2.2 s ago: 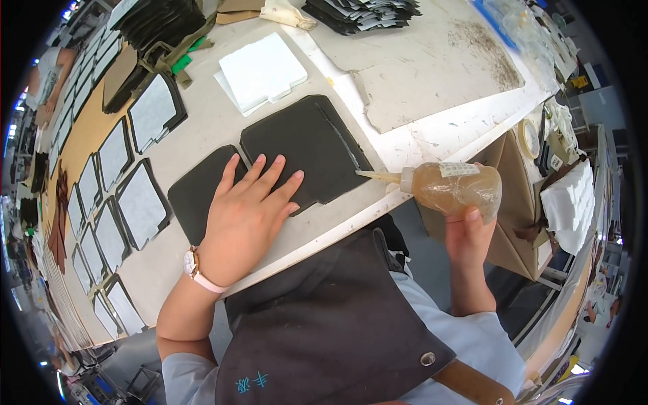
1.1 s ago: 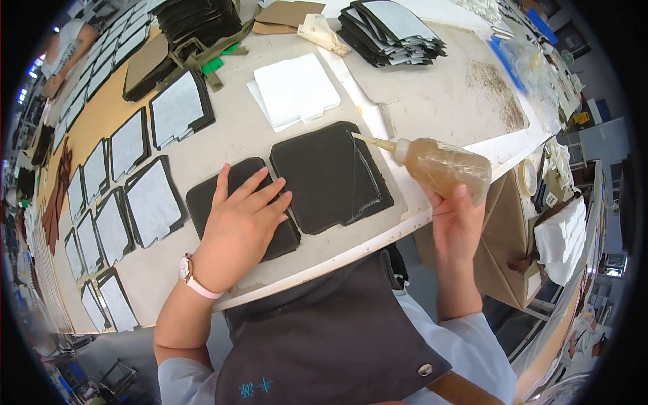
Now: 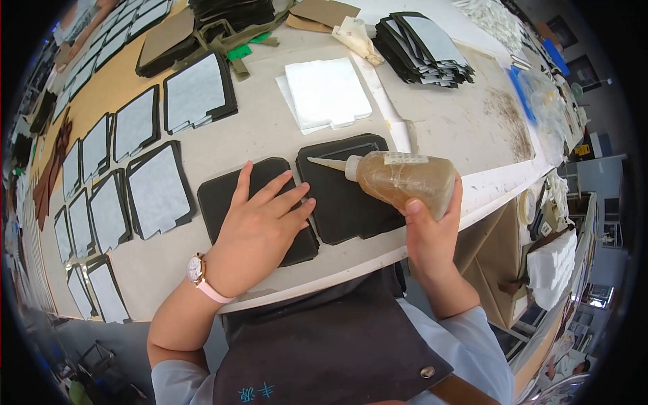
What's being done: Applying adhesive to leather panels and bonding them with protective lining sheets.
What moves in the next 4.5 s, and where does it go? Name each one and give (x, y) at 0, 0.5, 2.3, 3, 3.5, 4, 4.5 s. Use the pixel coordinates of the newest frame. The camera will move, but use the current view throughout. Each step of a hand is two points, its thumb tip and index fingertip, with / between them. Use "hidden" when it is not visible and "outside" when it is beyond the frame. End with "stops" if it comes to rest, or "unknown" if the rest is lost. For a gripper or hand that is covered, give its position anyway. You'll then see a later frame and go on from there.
amber glue squeeze bottle: (401, 179) (395, 108) (372, 149) (470, 154) (450, 236) (465, 176) (369, 121)
left hand: (299, 226)/(307, 206) (297, 223)/(307, 205) (294, 220)/(307, 202) (289, 223)/(305, 198) (240, 213)/(252, 181) (235, 224)/(233, 178) (248, 242)/(236, 178)
right hand: (414, 197)/(434, 158) (432, 94)/(413, 77) (376, 139)/(356, 76) (514, 140)/(469, 109) (479, 255)/(474, 218) (507, 191)/(469, 153) (398, 109)/(397, 86)

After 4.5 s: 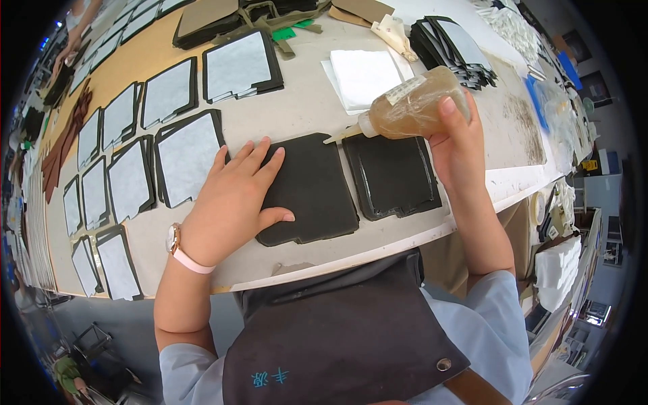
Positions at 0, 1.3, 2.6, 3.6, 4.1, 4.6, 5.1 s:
amber glue squeeze bottle: (413, 107) (418, 146) (420, 234) (411, 166) (379, 165) (344, 154) (315, 104)
left hand: (283, 216)/(278, 151) (284, 212)/(276, 148) (284, 209)/(278, 147) (236, 170)/(237, 153) (235, 166)/(237, 156) (237, 158)/(239, 157) (241, 157)/(241, 154)
right hand: (444, 98)/(436, 80) (446, 121)/(430, 110) (445, 262)/(448, 207) (430, 177)/(439, 152) (398, 176)/(415, 145) (369, 158)/(386, 119) (353, 81)/(355, 61)

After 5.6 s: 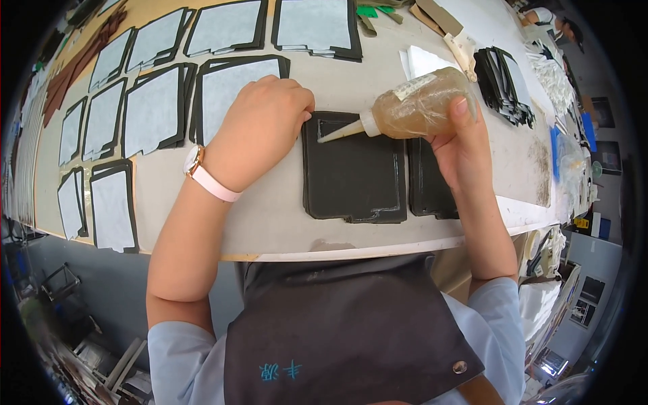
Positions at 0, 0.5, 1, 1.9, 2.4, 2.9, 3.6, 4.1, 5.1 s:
amber glue squeeze bottle: (418, 106) (416, 156) (402, 139) (465, 162) (513, 180) (519, 181) stops
white lining sheet: (432, 63) (432, 63) (432, 63) (432, 63) (432, 63) (446, 85) (584, 163) (550, 193) (484, 188)
left hand: (299, 114)/(299, 111) (298, 111)/(300, 107) (301, 110)/(300, 109) (299, 112)/(302, 106) (320, 98)/(331, 85) (385, 88)/(402, 81) (498, 121)/(480, 101) (501, 159)/(498, 110) (417, 187)/(429, 172)
right hand: (462, 97)/(438, 76) (463, 142)/(426, 108) (422, 142)/(416, 59) (513, 144)/(472, 113) (499, 158)/(515, 144) (425, 88)/(418, 80) (529, 139)/(536, 131) (513, 168)/(479, 128) (457, 179)/(464, 178)

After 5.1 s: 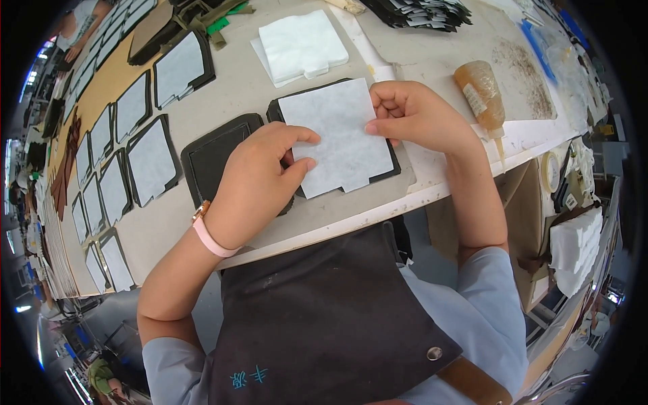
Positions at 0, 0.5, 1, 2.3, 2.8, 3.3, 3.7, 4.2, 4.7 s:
left hand: (306, 165)/(313, 143) (304, 163)/(314, 141) (304, 165)/(313, 144) (281, 164)/(289, 145) (294, 192)/(314, 163) (305, 172)/(323, 150) (318, 178)/(338, 164) (320, 181)/(343, 157) (293, 155)/(304, 126)
right hand: (366, 132)/(376, 126) (364, 132)/(385, 122) (365, 132)/(382, 123) (366, 135)/(385, 126) (365, 134)/(384, 127) (386, 105)/(398, 88) (412, 134)/(409, 114) (412, 166)/(384, 147) (339, 149)/(355, 96)

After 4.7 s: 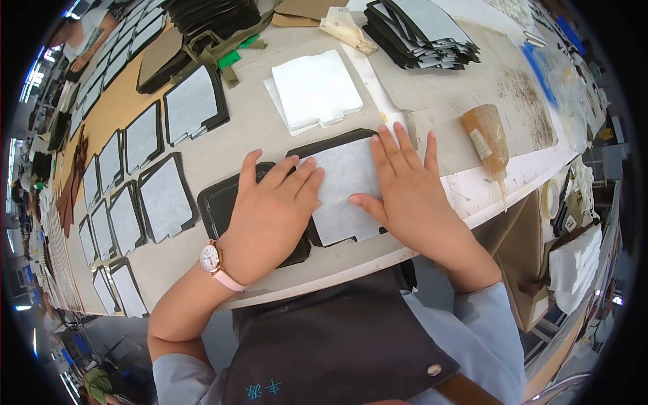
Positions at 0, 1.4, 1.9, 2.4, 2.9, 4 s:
white lining sheet: (347, 190) (329, 211) stops
white lining sheet: (316, 89) (310, 86) (454, 28) (233, 215) (243, 221) (254, 217)
left hand: (309, 203)/(320, 175) (270, 119)/(293, 104) (298, 119)/(297, 85) (224, 225)/(223, 170) (216, 247)/(217, 230) (231, 250)/(230, 225)
right hand: (353, 197)/(369, 144) (319, 86)/(318, 83) (468, 26)/(454, 16) (254, 222)/(241, 186) (272, 224)/(269, 211) (284, 223)/(299, 209)

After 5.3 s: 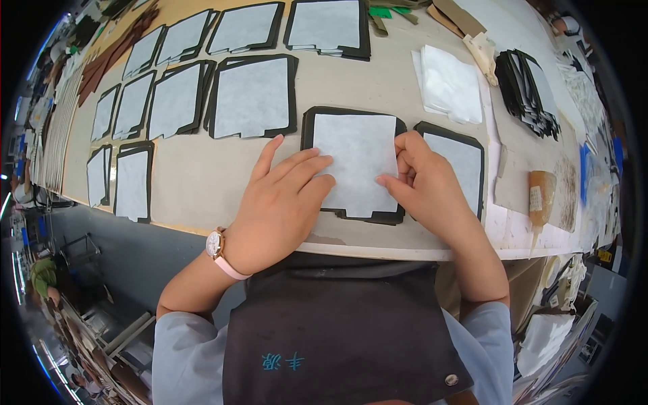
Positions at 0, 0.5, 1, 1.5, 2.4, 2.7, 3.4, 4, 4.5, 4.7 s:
black leather panel: (453, 170) (453, 170) (453, 170) (453, 170) (453, 170) (453, 170) (448, 175) (467, 159) outside (136, 103)
black leather panel: (354, 165) (354, 165) (354, 165) (354, 165) (354, 165) (354, 165) (358, 161) (342, 132) (99, 93) (114, 109)
white lining sheet: (455, 170) (455, 170) (455, 170) (455, 170) (455, 170) (455, 170) (450, 178) (272, 35) outside (134, 102)
white lining sheet: (354, 164) (352, 163) (354, 160) (350, 164) (350, 164) (354, 165) (358, 161) (159, 101) (95, 94) (110, 109)
left hand: (311, 194)/(325, 184) (345, 206)/(375, 198) (344, 218)/(375, 215) (346, 211)/(375, 192) (342, 175)/(353, 115) (362, 232)/(373, 159) (357, 219)/(363, 203) (305, 136)/(301, 130) (82, 113)/(83, 107) (108, 130)/(112, 123)
right hand: (382, 182)/(395, 157) (449, 161)/(458, 135) (426, 185)/(415, 168) (405, 206)/(403, 186) (338, 228)/(332, 166) (401, 292)/(383, 241) (457, 230)/(458, 216) (506, 180)/(505, 177) (143, 23)/(142, 17) (134, 111)/(131, 108)

